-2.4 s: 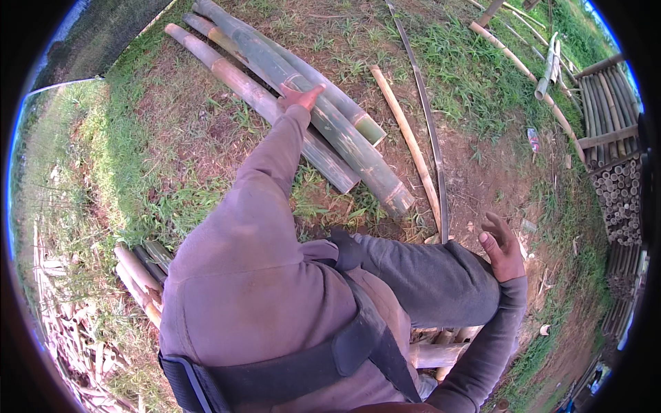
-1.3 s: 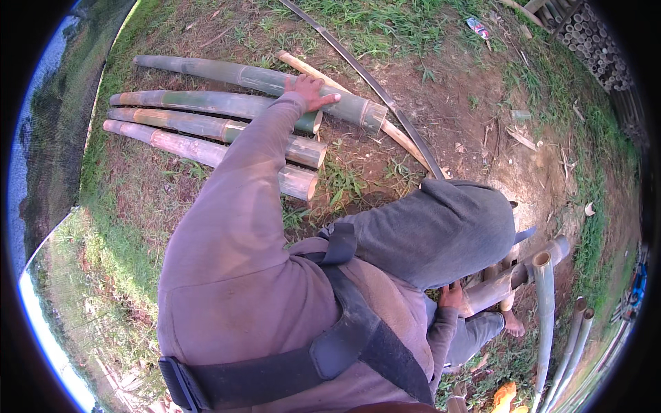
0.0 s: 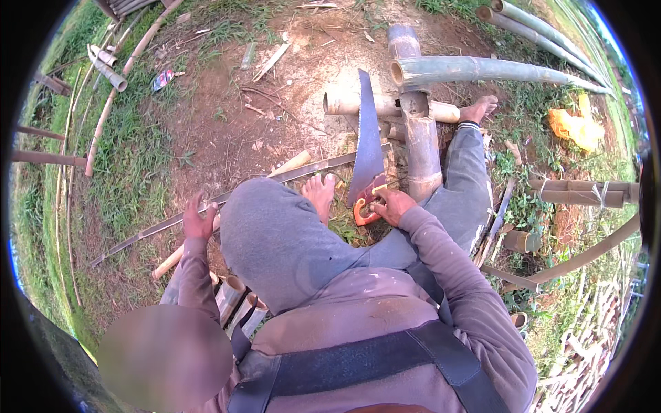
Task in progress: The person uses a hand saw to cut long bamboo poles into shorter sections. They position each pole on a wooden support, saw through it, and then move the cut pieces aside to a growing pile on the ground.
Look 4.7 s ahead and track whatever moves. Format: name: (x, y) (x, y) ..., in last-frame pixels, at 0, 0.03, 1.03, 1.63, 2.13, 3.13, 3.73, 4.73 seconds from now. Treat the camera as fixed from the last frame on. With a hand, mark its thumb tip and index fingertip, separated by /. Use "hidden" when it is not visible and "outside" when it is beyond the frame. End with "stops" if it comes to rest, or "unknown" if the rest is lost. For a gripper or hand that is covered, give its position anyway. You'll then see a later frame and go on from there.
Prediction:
long green bamboo pole: (522, 70) (522, 70) (536, 73) (504, 63) (483, 42) (333, 60) (365, 114) (358, 90)
hand saw with orange handle: (368, 160) (369, 159) (380, 152) (370, 149) stops
long thin bamboo strip: (222, 198) (222, 198) (222, 198) (222, 198) (222, 198) (229, 199) (238, 196) (239, 199)
left hand: (212, 214)/(197, 200) (222, 196)/(209, 180) (390, 97)/(389, 62) (139, 188)/(113, 176) (124, 180)/(137, 163) (139, 150)/(149, 141) (158, 195)/(165, 175) (147, 168)/(161, 167)
right hand: (374, 208)/(378, 196) (373, 207)/(376, 195) (394, 175)/(394, 169) (481, 61)/(455, 54) (457, 94)/(424, 101) (355, 163)/(356, 155) (375, 167)/(390, 161) (339, 170)/(338, 159)

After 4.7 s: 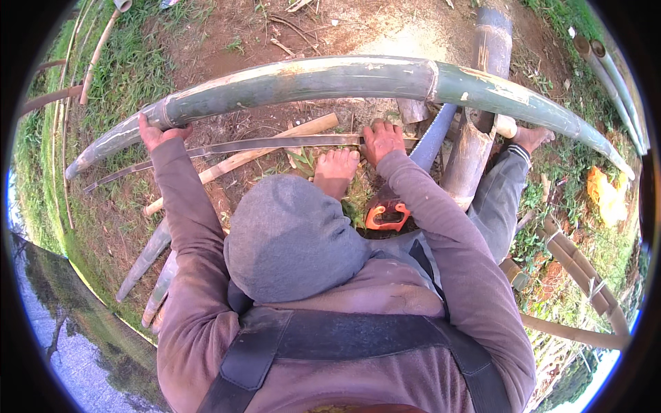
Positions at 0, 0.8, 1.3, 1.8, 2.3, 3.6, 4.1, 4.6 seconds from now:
long green bamboo pole: (426, 80) (438, 52) (426, 60) (425, 91) (420, 100) stops
hand saw with orange handle: (421, 157) (421, 157) (421, 157) (421, 157) (421, 157) (421, 157) (421, 157) (402, 173)
long thin bamboo strip: (246, 145) (160, 176) (174, 169) (185, 184) (151, 192) (151, 151) (248, 96) (274, 93)
left hand: (140, 112)/(158, 106) (157, 59)/(160, 62) (173, 73)/(183, 74) (190, 80)/(194, 92) (165, 154)/(142, 178) (135, 124)/(138, 123) (242, 98)/(232, 76) (267, 101)/(268, 82)
right hand: (367, 146)/(369, 132) (344, 178)/(352, 161) (407, 171)/(412, 161) (424, 150)/(421, 142) (400, 166)/(410, 159) (357, 132)/(345, 102) (353, 102)/(353, 81) (400, 185)/(410, 174)

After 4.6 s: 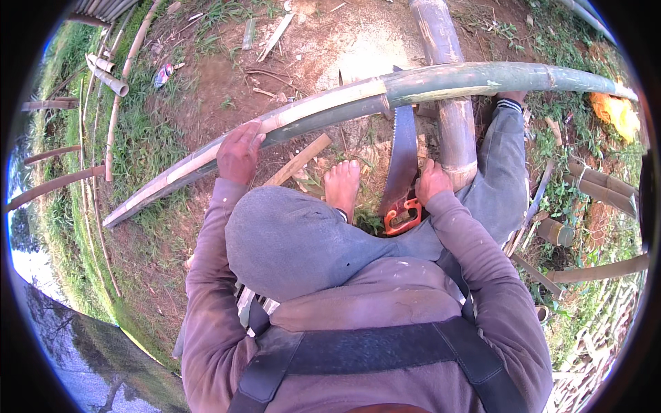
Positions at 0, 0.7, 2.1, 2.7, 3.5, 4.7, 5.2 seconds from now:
long green bamboo pole: (384, 92) (386, 92) (386, 87) (385, 89) (387, 88) (375, 96) (422, 37)
hand saw with orange handle: (403, 165) (403, 154) (459, 179) (412, 169) (403, 137) (552, 147) (540, 99)
long thin bamboo strip: (258, 126) (179, 189) (228, 170) (234, 170) (229, 172) (199, 213) (199, 213)
left hand: (261, 137)/(257, 122) (272, 124)/(269, 114) (265, 123)/(260, 108) (265, 124)/(261, 109) (266, 125)/(263, 110) (208, 143)/(223, 134) (223, 74)/(239, 69)
right hand: (408, 178)/(414, 165) (408, 166)/(405, 170) (457, 230)/(475, 186) (422, 212)/(430, 174) (422, 176)/(425, 138) (532, 184)/(552, 171) (514, 157)/(543, 133)

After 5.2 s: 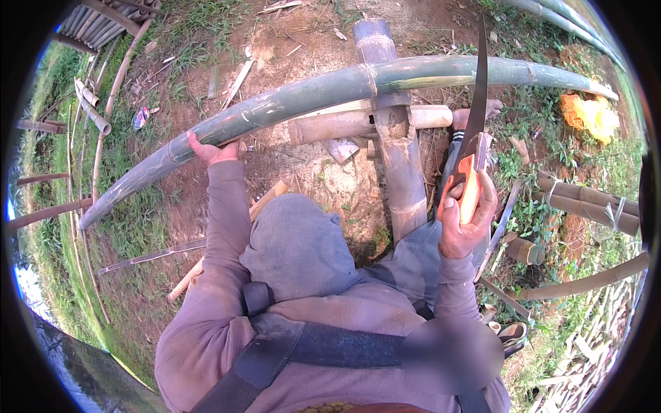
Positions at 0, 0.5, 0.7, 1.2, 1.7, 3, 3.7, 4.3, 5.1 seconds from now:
hand saw with orange handle: (473, 139) (428, 130) (427, 124) (403, 127) (401, 125) (405, 137) (390, 70) (391, 98) (389, 99)
left hand: (187, 131)/(203, 122) (245, 127)/(245, 130) (297, 96)/(274, 71) (311, 119)/(297, 88) (311, 117)/(295, 88) (310, 116)/(298, 86) (312, 112)/(301, 79) (307, 118)/(293, 81) (306, 121)/(288, 81)
right hand: (451, 200)/(483, 171) (433, 185)/(440, 180) (432, 185)/(438, 180) (419, 189)/(429, 177) (414, 189)/(424, 178) (423, 191)/(431, 172) (406, 124)/(413, 109) (401, 145)/(418, 126) (393, 154)/(405, 142)

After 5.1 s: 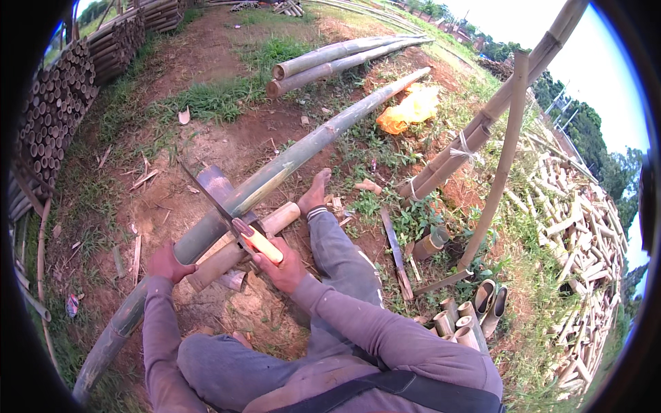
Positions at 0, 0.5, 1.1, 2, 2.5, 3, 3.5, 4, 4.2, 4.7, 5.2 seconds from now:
hand saw with orange handle: (233, 223) (235, 223) (236, 222) (284, 265) (287, 265) (267, 251) (239, 228) (220, 206) (284, 263) (257, 242) (220, 206)
right hand: (256, 257)/(260, 244) (258, 256)/(263, 244) (266, 250)/(268, 233) (319, 292)/(323, 290) (328, 300)/(332, 298) (307, 281)/(312, 280) (276, 254)/(280, 254) (257, 233)/(261, 235) (326, 295)/(330, 295) (297, 274)/(301, 274) (247, 230)/(252, 228)

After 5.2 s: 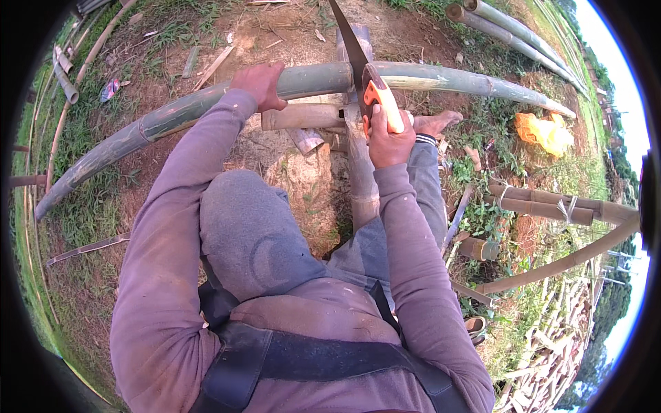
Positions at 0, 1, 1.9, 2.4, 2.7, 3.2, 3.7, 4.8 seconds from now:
hand saw with orange handle: (362, 65) (378, 131) (368, 67) (374, 123) (370, 111) (363, 64) (361, 60) (365, 69)
right hand: (373, 106)/(377, 108) (402, 188)/(405, 170) (385, 121)/(391, 111) (399, 176)/(404, 160) (392, 158)/(397, 143) (384, 108)/(388, 96) (382, 92)/(381, 88) (388, 105)/(387, 103)

